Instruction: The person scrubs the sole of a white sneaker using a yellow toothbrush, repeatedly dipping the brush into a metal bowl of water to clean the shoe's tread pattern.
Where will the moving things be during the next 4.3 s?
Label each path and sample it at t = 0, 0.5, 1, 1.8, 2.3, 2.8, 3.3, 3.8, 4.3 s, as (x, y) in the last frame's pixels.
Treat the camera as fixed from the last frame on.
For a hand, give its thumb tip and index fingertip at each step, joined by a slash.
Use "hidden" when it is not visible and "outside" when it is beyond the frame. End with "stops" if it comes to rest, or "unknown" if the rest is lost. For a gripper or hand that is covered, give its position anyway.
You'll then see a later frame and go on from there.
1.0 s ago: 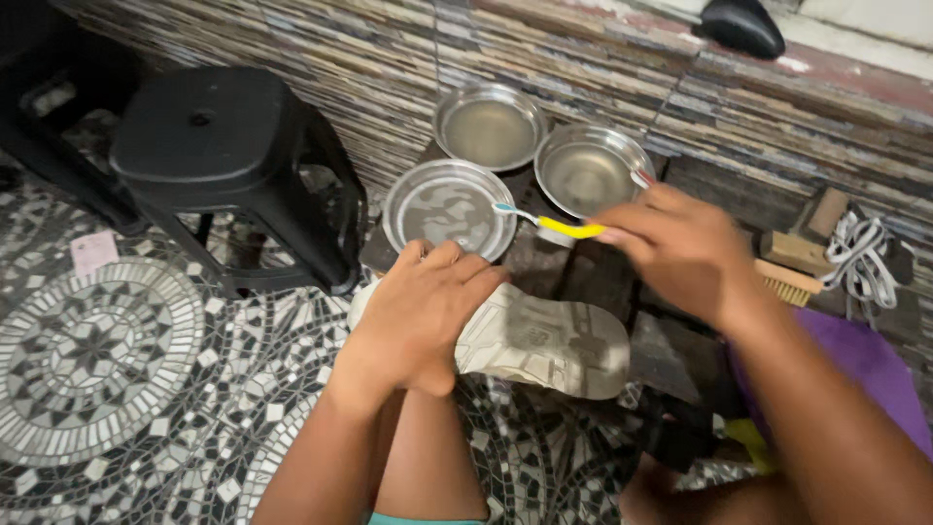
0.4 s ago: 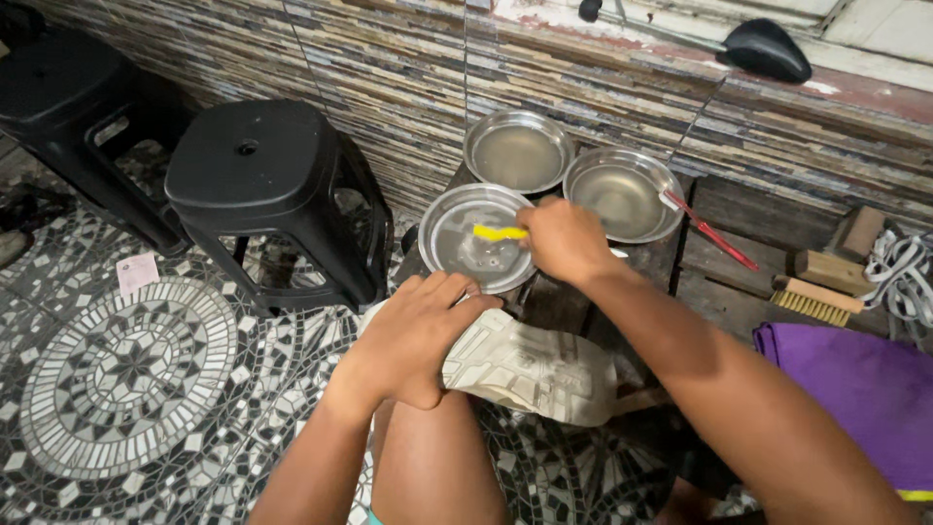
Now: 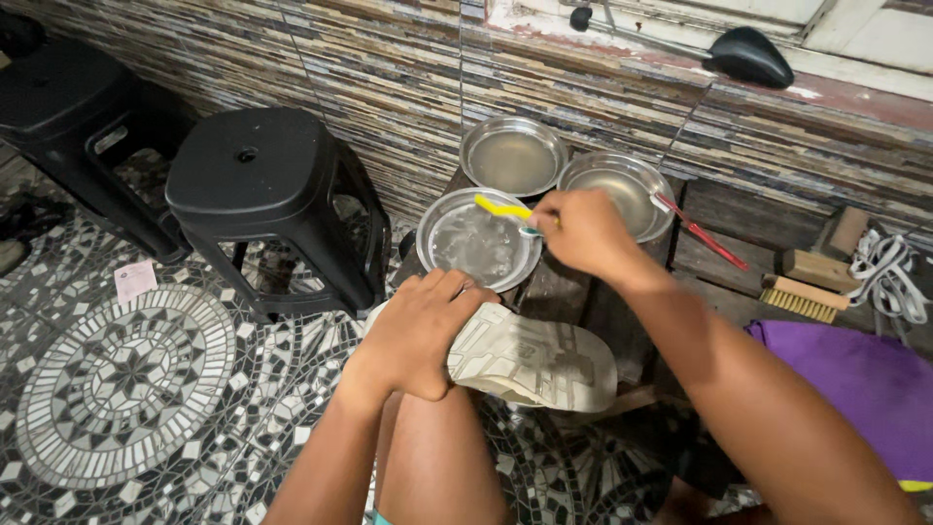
white sneaker: (496, 353) (499, 349) (503, 346) (538, 288) (556, 306) (557, 316) (555, 311) (591, 316) (609, 322)
yellow toothbrush: (520, 213) (527, 241) (534, 246) (543, 151) (553, 104) (561, 127) (558, 142) (629, 156) (697, 270)
left hand: (444, 384)/(493, 301) (446, 383)/(496, 297) (450, 376)/(498, 292) (472, 300)/(544, 233) (490, 335)/(553, 251) (504, 348)/(551, 266) (497, 346)/(553, 262) (535, 358)/(584, 264) (563, 383)/(587, 274)
right hand: (536, 223)/(536, 226) (547, 242)/(549, 258) (553, 253)/(560, 255) (556, 160)/(558, 169) (575, 110)/(577, 126) (574, 147)/(582, 165) (572, 156)/(582, 171) (654, 164)/(646, 166) (742, 279)/(704, 267)

